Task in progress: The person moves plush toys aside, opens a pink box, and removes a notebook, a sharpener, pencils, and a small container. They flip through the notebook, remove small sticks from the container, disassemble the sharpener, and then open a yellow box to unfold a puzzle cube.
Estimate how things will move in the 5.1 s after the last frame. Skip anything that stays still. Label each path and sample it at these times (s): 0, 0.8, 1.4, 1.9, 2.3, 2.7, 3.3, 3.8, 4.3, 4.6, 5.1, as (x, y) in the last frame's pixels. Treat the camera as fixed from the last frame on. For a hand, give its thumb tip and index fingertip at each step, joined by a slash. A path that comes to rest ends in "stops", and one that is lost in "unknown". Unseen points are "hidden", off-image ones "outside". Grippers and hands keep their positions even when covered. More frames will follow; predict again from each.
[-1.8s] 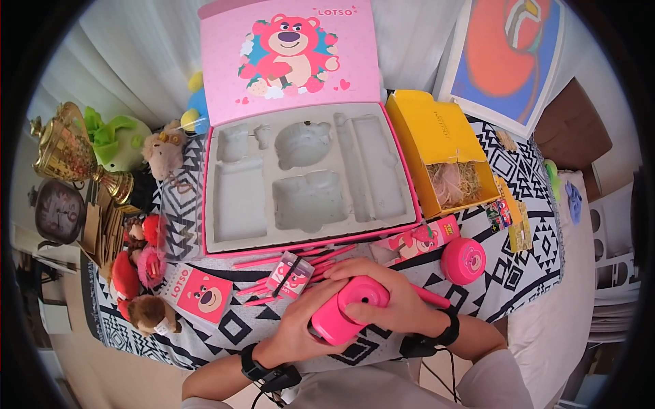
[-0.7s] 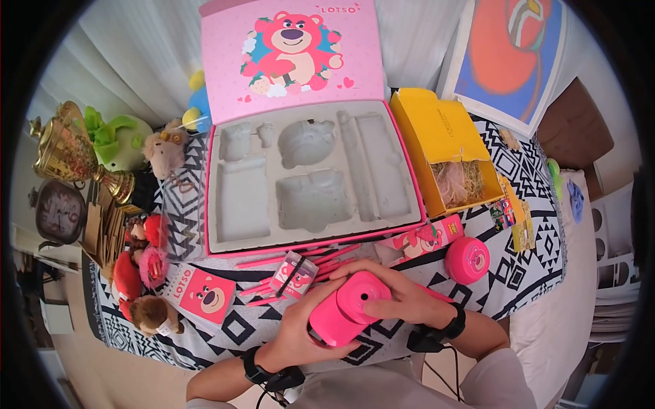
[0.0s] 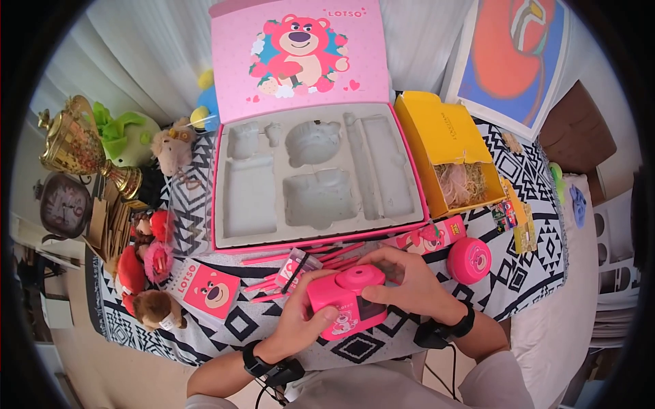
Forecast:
pink pencil sharpener: (347, 302) (348, 297) (349, 301) (351, 301) (365, 317) (353, 337) (353, 337) (354, 340) (345, 345) (350, 351) (344, 344)
left hand: (339, 310)/(334, 271) (351, 335)/(335, 274) (347, 336)/(335, 276) (343, 342)/(343, 277) (343, 337)/(359, 282) (324, 327)/(368, 294) (340, 344)/(367, 293) (328, 332)/(373, 309) (316, 311)/(374, 333) (316, 337)/(381, 332) (313, 313)/(366, 322)
right hand: (360, 296)/(358, 266) (362, 317)/(359, 263) (370, 321)/(350, 271) (382, 310)/(354, 266) (367, 306)/(360, 292) (358, 357)/(344, 311) (351, 363)/(345, 294) (359, 363)/(339, 294) (368, 370)/(331, 313) (366, 362)/(328, 308) (378, 376)/(324, 303)

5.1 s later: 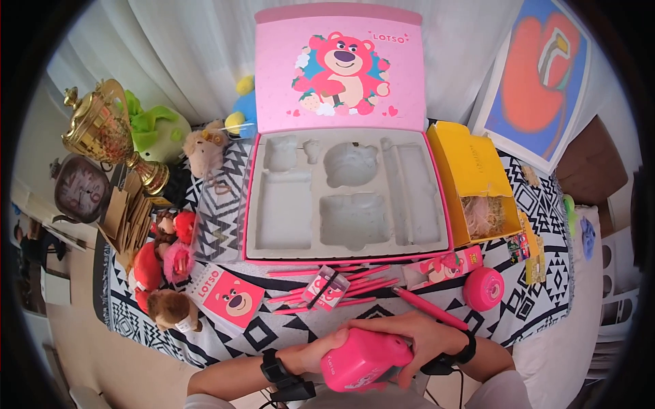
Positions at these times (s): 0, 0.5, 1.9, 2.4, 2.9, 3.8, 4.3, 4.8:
pink pencil sharpener: (365, 360) (371, 343) (369, 360) (360, 357) (359, 343) (354, 319) (370, 213) (353, 221)
left hand: (341, 329)/(384, 340) (341, 364)/(381, 312) (340, 377)/(386, 331) (335, 347)/(387, 338) (330, 328)/(387, 324) (311, 285)/(381, 293) (341, 290)/(398, 329) (344, 292)/(394, 334)
right hand: (395, 391)/(352, 321) (397, 355)/(371, 300) (405, 383)/(357, 337) (394, 374)/(355, 326) (394, 350)/(352, 311) (360, 370)/(375, 277) (361, 252)/(371, 175) (354, 253)/(351, 187)

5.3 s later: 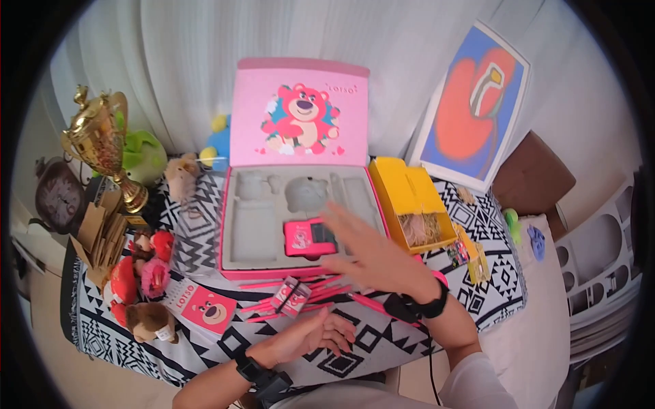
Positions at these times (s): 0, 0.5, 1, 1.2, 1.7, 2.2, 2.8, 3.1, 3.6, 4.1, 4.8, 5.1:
thick pink pen-shaped eraser: (375, 305) (374, 310) (348, 325) (344, 324) (341, 325) (347, 326) (342, 285) (353, 204) (345, 214) stops
pink Lotso pencil carton: (390, 272) (390, 272) (390, 272) (390, 272) (390, 272) (390, 272) (390, 272) (390, 272) (392, 275) (394, 277) (364, 350) (355, 359)
left hand: (322, 304)/(354, 333) (347, 343)/(349, 341) (334, 323)/(329, 316) (332, 325)/(330, 317) (332, 329)/(345, 303) (328, 327)/(339, 304) (310, 301)/(313, 271) (319, 309)/(325, 285) (321, 315)/(330, 301) (342, 340)/(349, 334) (337, 345)/(344, 313) (347, 380)/(352, 343)
right hand: (327, 266)/(329, 218) (387, 319)/(379, 303) (346, 340)/(349, 328) (337, 335)/(345, 325) (341, 326)/(348, 338) (346, 314)/(351, 345) (346, 306)/(343, 282) (353, 222)/(360, 199) (346, 243)/(360, 212) (389, 309)/(381, 294) (385, 366)/(379, 362) (383, 337)/(378, 337)

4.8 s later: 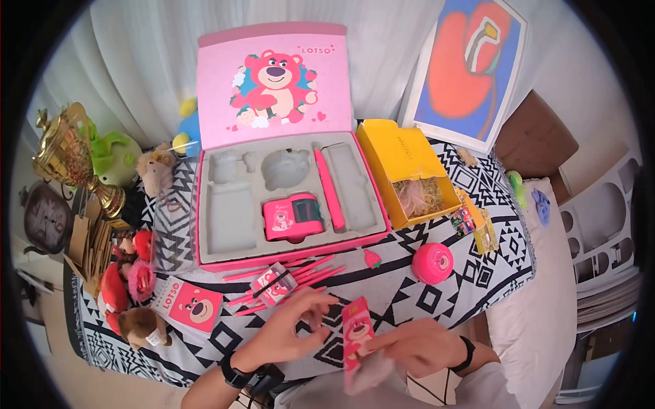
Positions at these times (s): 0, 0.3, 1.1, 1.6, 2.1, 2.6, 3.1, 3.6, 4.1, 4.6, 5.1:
pink Lotso pencil carton: (359, 343) (349, 355) (303, 324) (310, 315) (310, 316) (309, 314) (324, 336) stops
pink pencil: hidden (288, 292) (318, 281) (377, 236) (361, 261) hidden hidden hidden hidden hidden hidden
pink pencil: (280, 302) (280, 302) (280, 302) (280, 302) (280, 302) (280, 302) (284, 301) (378, 247) (388, 251) hidden hidden
left hand: (329, 338)/(336, 301) (343, 374)/(346, 335) (326, 330)/(326, 323) (310, 297)/(338, 320) (306, 297)/(335, 322) (301, 297)/(335, 316) (325, 322)/(345, 347) (333, 336)/(343, 335) (335, 337)/(342, 339) (332, 335)/(342, 329) (334, 338)/(342, 342)
right hand: (384, 359)/(376, 356) (380, 328)/(373, 331) (361, 272)/(360, 264) (424, 208)/(420, 197) (386, 234)/(389, 220) (352, 263)/(343, 253) (331, 299)/(329, 287) (420, 216)/(426, 202) (430, 211)/(431, 203) (393, 241)/(367, 262) (339, 279)/(329, 264)

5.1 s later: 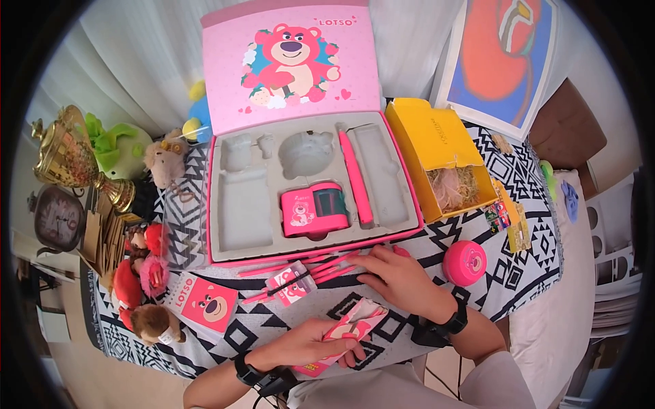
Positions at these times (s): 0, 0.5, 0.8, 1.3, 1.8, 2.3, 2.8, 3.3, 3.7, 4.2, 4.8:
pink pencil: (316, 281) (339, 281) (402, 257) (417, 255) (406, 266) hidden hidden hidden hidden hidden hidden
pink pencil: (312, 272) (312, 272) (312, 272) (312, 272) (312, 272) (312, 272) (311, 267) (332, 270) (385, 242) (412, 266) hidden
right hand: (363, 279)/(353, 262) (380, 267)/(381, 253) (448, 215)/(456, 206) (471, 202)/(471, 199) (454, 210)/(456, 205) (410, 240)/(395, 256) (367, 282)/(354, 260) (380, 280)/(379, 262) (448, 218)/(441, 211) (466, 218)/(468, 204) (378, 268)/(366, 265)

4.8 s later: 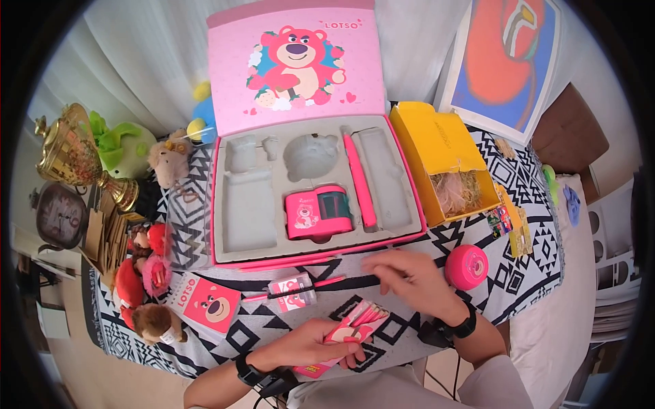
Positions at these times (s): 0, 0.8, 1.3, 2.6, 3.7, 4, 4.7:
banded pack of Lotso erasers: (293, 292) (293, 292) (293, 292) (293, 292) (296, 291) (307, 294) (318, 299)
pink pencil: (294, 289) (311, 291) (422, 245) hidden hidden hidden hidden
pink pencil: (288, 266) (288, 266) (288, 266) (288, 266) (285, 272) (292, 276) (339, 280)
right hand: (380, 271)/(369, 268) (360, 294)/(359, 282) (480, 211)/(481, 199) (368, 290)/(345, 278) (344, 295)/(328, 280) (341, 293)/(334, 280) (359, 291)/(354, 274)

